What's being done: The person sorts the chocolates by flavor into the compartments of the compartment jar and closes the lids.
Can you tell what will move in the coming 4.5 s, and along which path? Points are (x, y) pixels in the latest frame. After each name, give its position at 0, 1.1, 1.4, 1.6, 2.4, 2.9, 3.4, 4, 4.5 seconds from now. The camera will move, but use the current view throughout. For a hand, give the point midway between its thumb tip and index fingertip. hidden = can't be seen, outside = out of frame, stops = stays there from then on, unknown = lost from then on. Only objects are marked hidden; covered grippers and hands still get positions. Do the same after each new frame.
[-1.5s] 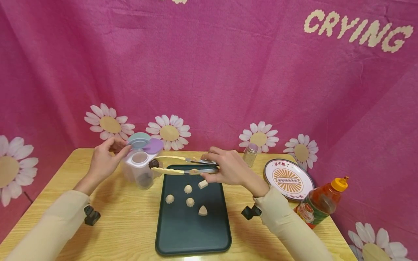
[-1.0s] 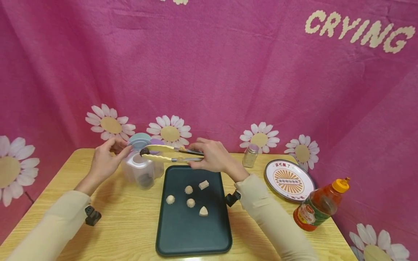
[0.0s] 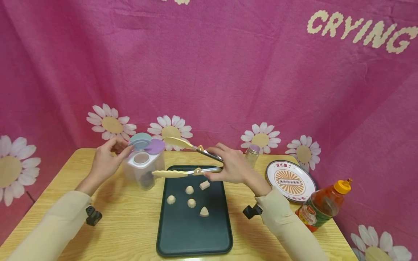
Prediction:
metal tongs with yellow tips: (195, 161) (246, 187) (252, 192) (254, 192) (256, 202) (256, 204) (262, 197) stops
right hand: (209, 162) (256, 189) (260, 193) (262, 194) (262, 206) (262, 208) (245, 185) (195, 166) (165, 152)

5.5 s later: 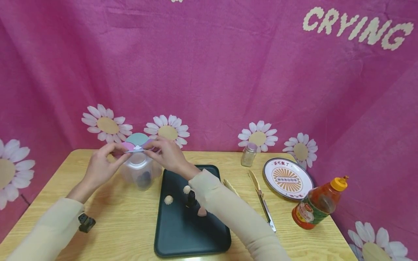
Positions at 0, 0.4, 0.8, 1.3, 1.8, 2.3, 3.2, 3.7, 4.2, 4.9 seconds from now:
left hand: (135, 153) (137, 160) (138, 161) (139, 163) (142, 162) (148, 161) (136, 165) (132, 164) (129, 162) (137, 168)
right hand: (149, 151) (149, 158) (150, 161) (150, 162) (154, 157) (158, 150) (156, 159) (153, 163) (149, 166) (148, 165)

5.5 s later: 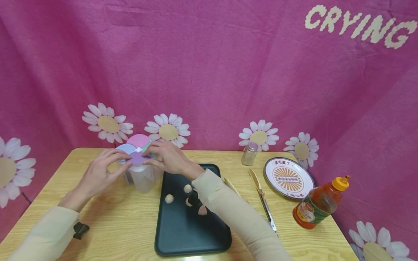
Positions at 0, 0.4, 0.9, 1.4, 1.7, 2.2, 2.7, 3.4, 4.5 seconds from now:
metal tongs with yellow tips: (257, 198) (257, 198) (257, 198) (257, 198) (257, 198) (257, 198) (250, 199) (250, 199) (249, 188)
left hand: (136, 162) (135, 155) (135, 147) stops
right hand: (149, 160) (150, 153) (152, 145) (158, 146) (185, 156) (228, 178) (254, 197) (257, 203) (259, 191)

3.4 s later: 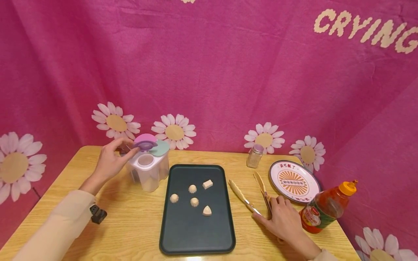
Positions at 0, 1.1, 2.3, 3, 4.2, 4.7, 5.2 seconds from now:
metal tongs with yellow tips: (257, 201) (256, 189) (237, 219) (235, 220) (198, 169) (179, 159) (176, 159)
triangular white chocolate: (207, 210) (207, 210) (207, 210) (207, 211) (163, 163) (148, 155) (149, 169)
right hand: (262, 205) (264, 193) (249, 221) (246, 221) (208, 172) (192, 163) (191, 162)

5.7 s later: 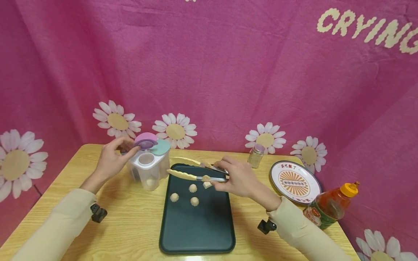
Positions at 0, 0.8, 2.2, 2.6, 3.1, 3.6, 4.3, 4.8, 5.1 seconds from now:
metal tongs with yellow tips: (203, 171) (221, 201) (207, 169) (186, 158) (176, 158) (187, 164) (206, 192) (204, 199) (203, 199)
round white chocolate: (195, 201) (195, 201) (176, 159) (156, 153) (146, 155) (150, 177) stops
right hand: (215, 173) (232, 202) (219, 172) (201, 161) (190, 160) (200, 165) (217, 192) (215, 199) (214, 199)

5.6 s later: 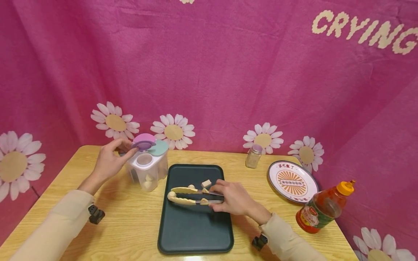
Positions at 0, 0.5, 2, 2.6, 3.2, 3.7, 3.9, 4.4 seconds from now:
metal tongs with yellow tips: (201, 196) (195, 173) (185, 162) (214, 182) (215, 192) (214, 189) (212, 182) (192, 163)
round white chocolate: (172, 195) (160, 167) hidden hidden hidden hidden hidden hidden
round white chocolate: (191, 187) (191, 187) (191, 187) (191, 187) (191, 189) (188, 186) (184, 177) (164, 159)
right hand: (212, 196) (208, 175) (200, 164) (224, 183) (224, 191) (223, 189) (221, 183) (205, 166)

